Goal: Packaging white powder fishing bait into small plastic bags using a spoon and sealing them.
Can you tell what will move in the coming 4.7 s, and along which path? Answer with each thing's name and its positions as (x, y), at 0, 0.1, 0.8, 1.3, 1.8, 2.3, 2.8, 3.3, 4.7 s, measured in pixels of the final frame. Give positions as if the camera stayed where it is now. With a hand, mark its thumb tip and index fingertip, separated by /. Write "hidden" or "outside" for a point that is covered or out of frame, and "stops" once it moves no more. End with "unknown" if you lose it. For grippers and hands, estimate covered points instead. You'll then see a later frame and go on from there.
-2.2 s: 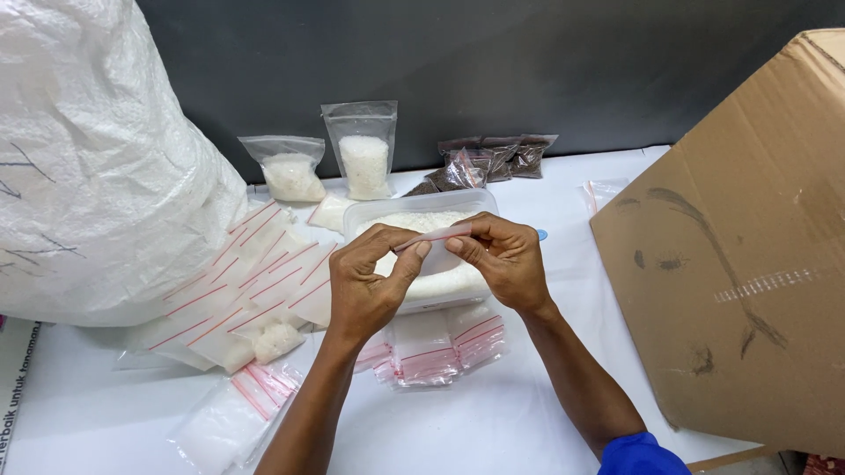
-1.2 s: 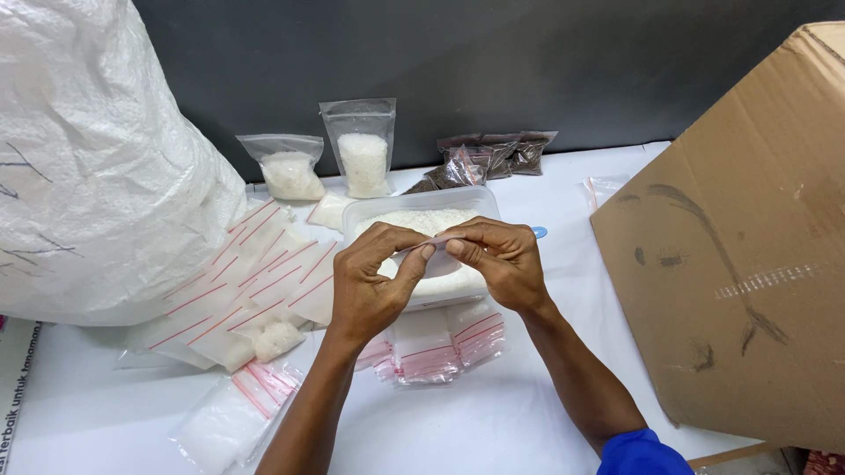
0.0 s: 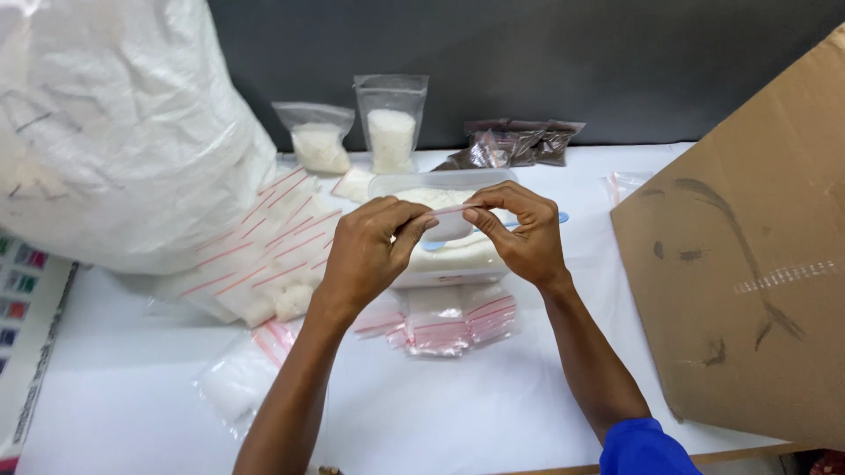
small zip bag of white powder: (446, 224) (433, 232) (310, 307) (320, 296) stops
left hand: (432, 214)/(434, 216) (416, 223)/(418, 224) (280, 320)/(281, 318) (292, 299)/(288, 285) (387, 360)/(387, 349) (429, 338)/(431, 312) (425, 329)/(414, 302) stops
right hand: (468, 208)/(466, 207) (455, 217)/(454, 214) (318, 295)/(321, 293) (332, 281)/(331, 274) (450, 342)/(443, 336) (449, 360)/(466, 343) (459, 338)/(468, 330) (451, 339)/(459, 326) (450, 344)/(447, 342)

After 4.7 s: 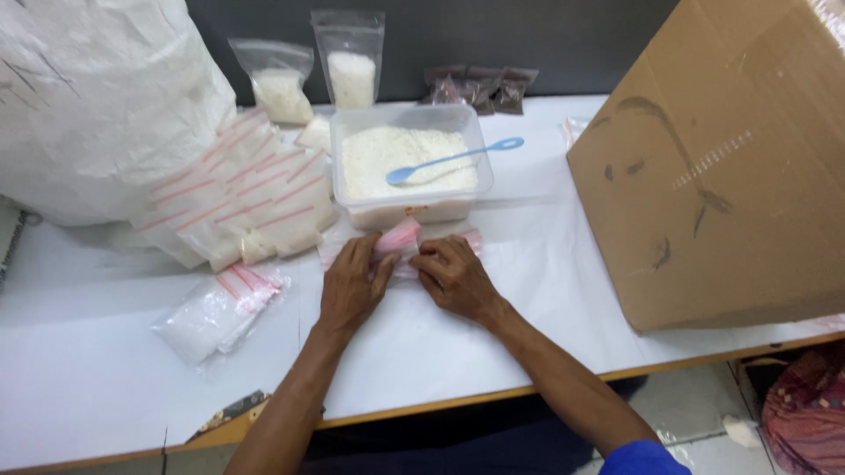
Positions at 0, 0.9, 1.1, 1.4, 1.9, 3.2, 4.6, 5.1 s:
small clear zip bag with red seal: hidden hidden hidden hidden hidden (412, 270) (443, 84) (422, 76)
left hand: (395, 257)/(379, 236) (397, 258)/(382, 233) (402, 256)/(387, 225) (401, 262)/(388, 235) (405, 275)/(389, 243) (398, 255)/(386, 233) (423, 101)/(429, 87) (437, 112)/(438, 90)
right hand: (418, 269)/(414, 266) (419, 281)/(418, 275) (421, 274)/(416, 267) (418, 273)/(422, 270) (417, 271)/(419, 265) (426, 266)/(422, 268) (440, 103)/(447, 96) (450, 108)/(443, 97)

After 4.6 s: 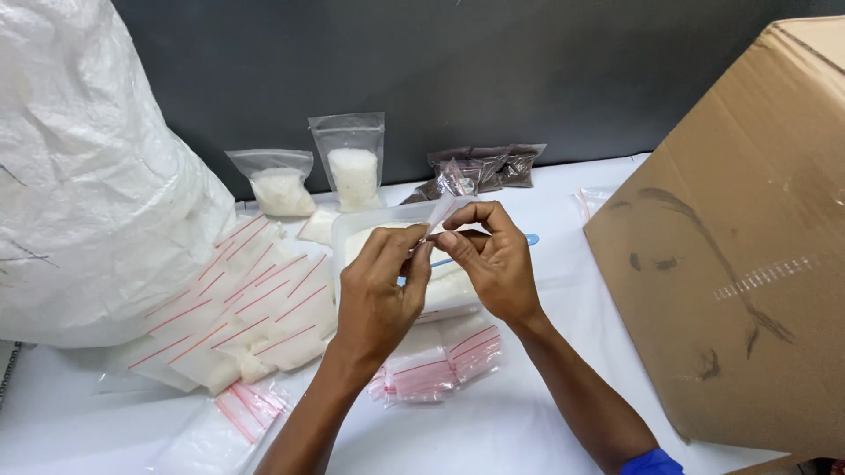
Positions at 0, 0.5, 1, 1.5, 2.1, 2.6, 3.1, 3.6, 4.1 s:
small clear zip bag with red seal: (445, 218) (422, 210) (449, 222) (448, 226) (433, 245) (428, 254) (431, 253) (428, 252) (425, 243)
left hand: (424, 243)/(430, 227) (441, 257)/(440, 231) (449, 258)/(442, 235) (428, 250)/(438, 244) (448, 292)/(434, 204) (446, 291)/(428, 209) (442, 284)/(432, 214) (424, 266)/(425, 202) (427, 261)/(425, 198)
right hand: (443, 234)/(451, 221) (454, 237)/(445, 223) (445, 257)/(454, 232) (435, 257)/(441, 240) (451, 252)/(449, 228) (446, 252)/(447, 232) (425, 271)/(426, 263) (425, 263)/(428, 256) (428, 256)/(425, 252)

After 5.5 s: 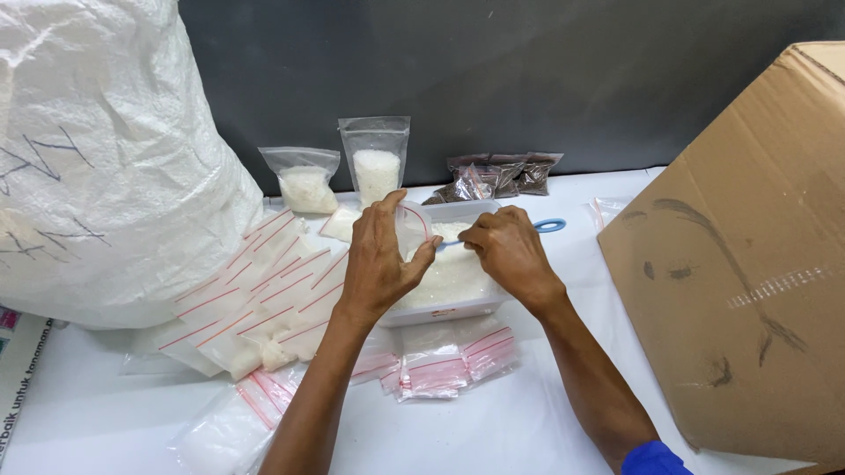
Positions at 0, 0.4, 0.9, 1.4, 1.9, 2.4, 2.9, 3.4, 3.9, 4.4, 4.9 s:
small clear zip bag with red seal: (411, 231) (414, 231) (419, 240) stops
blue plastic spoon: (495, 235) (491, 237) (501, 232) (516, 215) (521, 205) (500, 237) (509, 230) (509, 222) (515, 219) (508, 241) (525, 223)
left hand: (437, 239)/(405, 189) (436, 240)/(409, 192) (440, 256)/(421, 203) (443, 264)/(428, 209) stops
right hand: (470, 243)/(466, 244) (468, 245)/(463, 253) (480, 241)/(472, 244) (493, 219)/(486, 217) (498, 210)/(489, 213) (484, 245)/(472, 251) (496, 238)/(482, 244) (490, 226)/(477, 221) (495, 229)/(483, 230) (486, 253)/(480, 257) (506, 228)/(498, 229)

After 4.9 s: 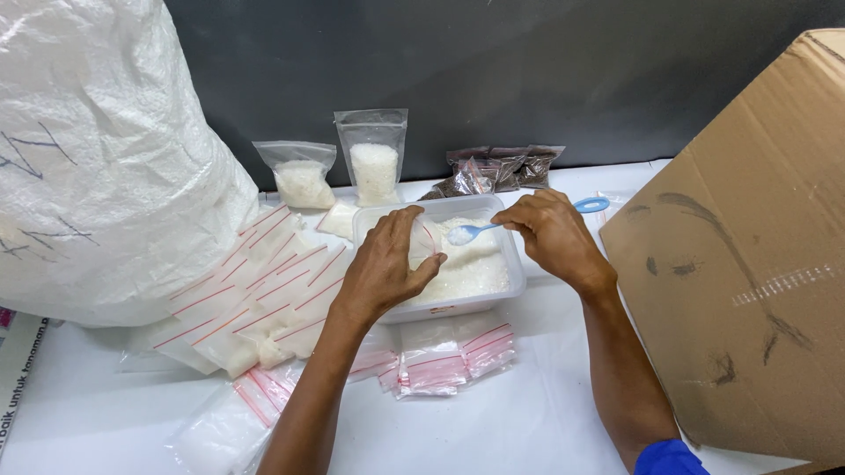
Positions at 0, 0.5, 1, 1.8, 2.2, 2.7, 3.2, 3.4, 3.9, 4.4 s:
blue plastic spoon: (526, 219) (500, 226) (501, 235) (526, 215) (501, 221) (498, 238) (508, 236) (527, 218) (509, 215) (529, 225)
right hand: (506, 223)/(497, 225) (473, 231)/(465, 228) (480, 247)/(474, 253) (504, 218)/(496, 219) (476, 227)/(470, 225) (473, 248)/(470, 252) (491, 246)/(486, 246) (505, 223)/(500, 225) (487, 220)/(480, 218) (509, 239)/(496, 239)

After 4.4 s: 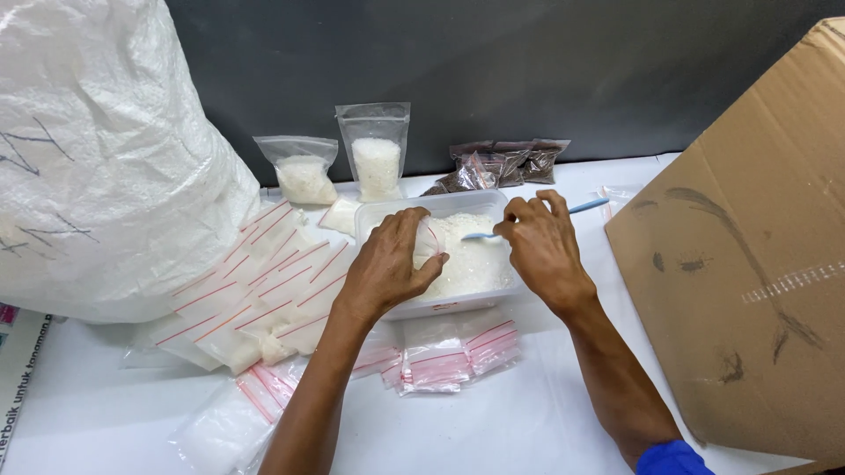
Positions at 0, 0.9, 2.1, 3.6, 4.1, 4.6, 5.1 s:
small clear zip bag with red seal: (426, 241) (427, 242) (426, 241) (400, 233) (417, 237) (424, 241) (422, 242)
blue plastic spoon: (533, 220) (531, 222) (515, 239) (516, 226) (508, 240) (535, 219) (516, 215)
left hand: (440, 258)/(428, 214) (442, 258)/(430, 214) (440, 259)/(427, 215) (422, 237)/(400, 209) (435, 254)/(419, 218) (439, 259)/(427, 216) (438, 261)/(427, 217)
right hand: (513, 235)/(500, 235) (507, 226)/(501, 227) (491, 253)/(486, 255) (490, 235)/(487, 233) (484, 253)/(480, 257) (509, 223)/(505, 223) (492, 221)/(488, 217)

